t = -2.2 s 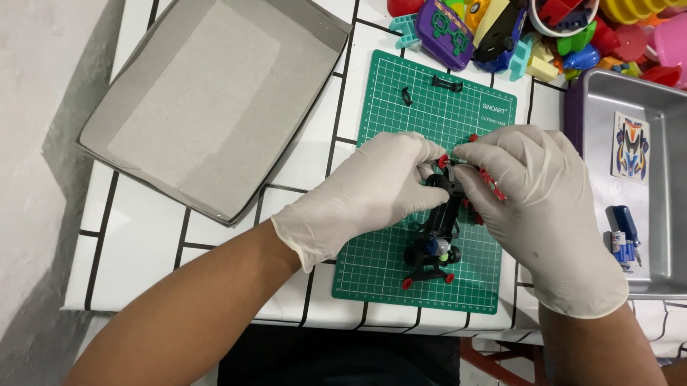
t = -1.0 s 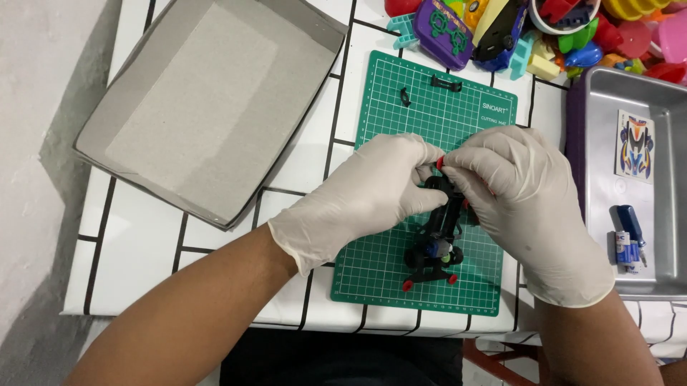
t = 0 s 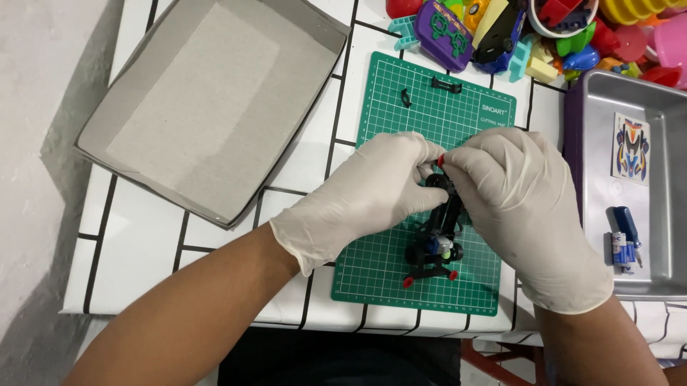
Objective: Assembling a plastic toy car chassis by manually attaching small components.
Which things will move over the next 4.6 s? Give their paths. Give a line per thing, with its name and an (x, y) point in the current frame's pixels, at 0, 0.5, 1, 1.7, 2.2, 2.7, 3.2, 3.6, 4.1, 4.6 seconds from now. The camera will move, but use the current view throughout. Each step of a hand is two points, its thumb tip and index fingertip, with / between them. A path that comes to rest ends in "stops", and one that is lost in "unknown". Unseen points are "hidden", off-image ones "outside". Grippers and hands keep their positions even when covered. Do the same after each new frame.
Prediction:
black toy car chassis with red rollers: (441, 221) (441, 220) (442, 220) (442, 219) (446, 212) (440, 193) (452, 199) stops
left hand: (440, 195)/(445, 158) (440, 196)/(446, 160) (438, 196)/(442, 163) (441, 197)/(443, 160) (444, 187)/(437, 152) (419, 167)/(411, 111) (420, 144)/(420, 127) (394, 222)/(392, 211) (384, 215)/(378, 218) (427, 177)/(429, 183)
right hand: (454, 156)/(455, 154) (454, 157)/(453, 153) (450, 157)/(454, 156) (448, 156)/(452, 151) (464, 159)/(470, 138) (552, 123)/(555, 107) (554, 121)/(560, 108) (553, 123)/(557, 110) (562, 125)/(559, 108) (552, 136)/(553, 124)

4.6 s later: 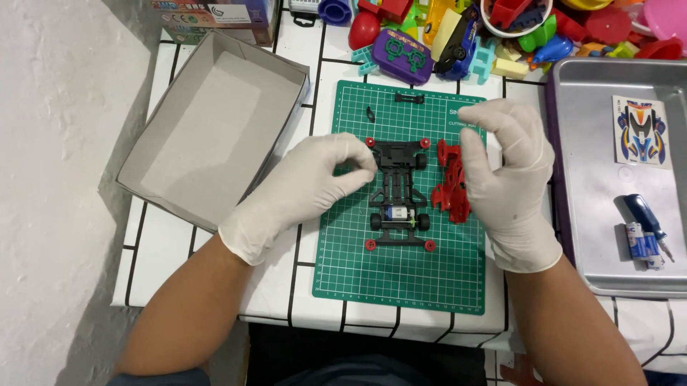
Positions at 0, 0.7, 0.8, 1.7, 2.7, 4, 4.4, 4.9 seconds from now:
tiny silver screw: hidden (398, 162) (396, 165) hidden (402, 176) hidden (405, 173) (405, 177)
left hand: (369, 176)/(370, 181) (397, 168)/(396, 156) (399, 169)/(395, 152) (407, 177)/(406, 155) (399, 179)/(398, 167) (401, 172)/(414, 162) (407, 177)/(406, 153) (404, 177)/(402, 154)
right hand: (470, 126)/(464, 116) (404, 175)/(404, 160) (398, 176)/(399, 157) (374, 199)/(369, 154) (399, 174)/(404, 172) (415, 165)/(421, 166) (405, 167)/(407, 170) (401, 174)/(403, 171)

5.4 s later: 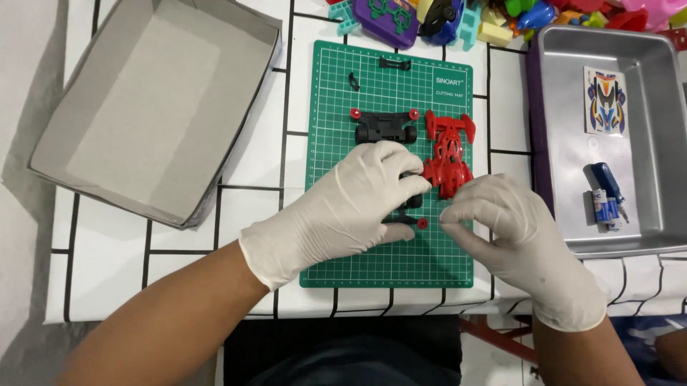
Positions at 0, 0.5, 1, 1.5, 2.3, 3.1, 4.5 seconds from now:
left hand: (415, 238)/(426, 188) (410, 227)/(402, 198) (412, 215)/(400, 198) (402, 193)/(401, 198) (397, 188)/(400, 200) (401, 192)/(399, 200) (413, 225)/(407, 198)
right hand: (442, 222)/(446, 221) (431, 222)/(431, 224) (430, 218)/(438, 222) (422, 209)/(428, 222) (422, 209)/(426, 218) (429, 218)/(426, 215) (430, 225)/(428, 214)

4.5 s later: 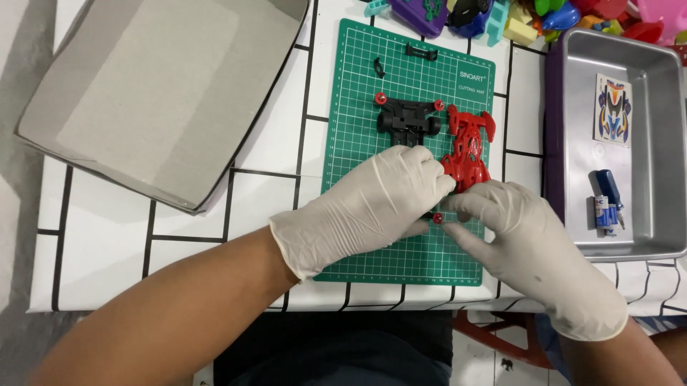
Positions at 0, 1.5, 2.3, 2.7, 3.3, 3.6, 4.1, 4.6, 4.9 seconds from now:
black toy car chassis with red rollers: (407, 140) (409, 156) stops
tiny silver screw: hidden (459, 189) (449, 215) (450, 210) hidden hidden hidden hidden hidden
left hand: (432, 223)/(429, 195) (456, 189)/(455, 187) (450, 219)/(444, 206) (454, 212)/(453, 196) (368, 224)/(358, 214) (365, 225)/(356, 214) (369, 220)/(358, 208) (362, 213)/(354, 216) (363, 212)/(352, 217)
right hand: (450, 224)/(448, 213) (466, 192)/(466, 184) (443, 214)/(449, 207) (453, 208)/(459, 209) (394, 225)/(397, 226) (380, 224)/(381, 222) (375, 225)/(376, 223) stops

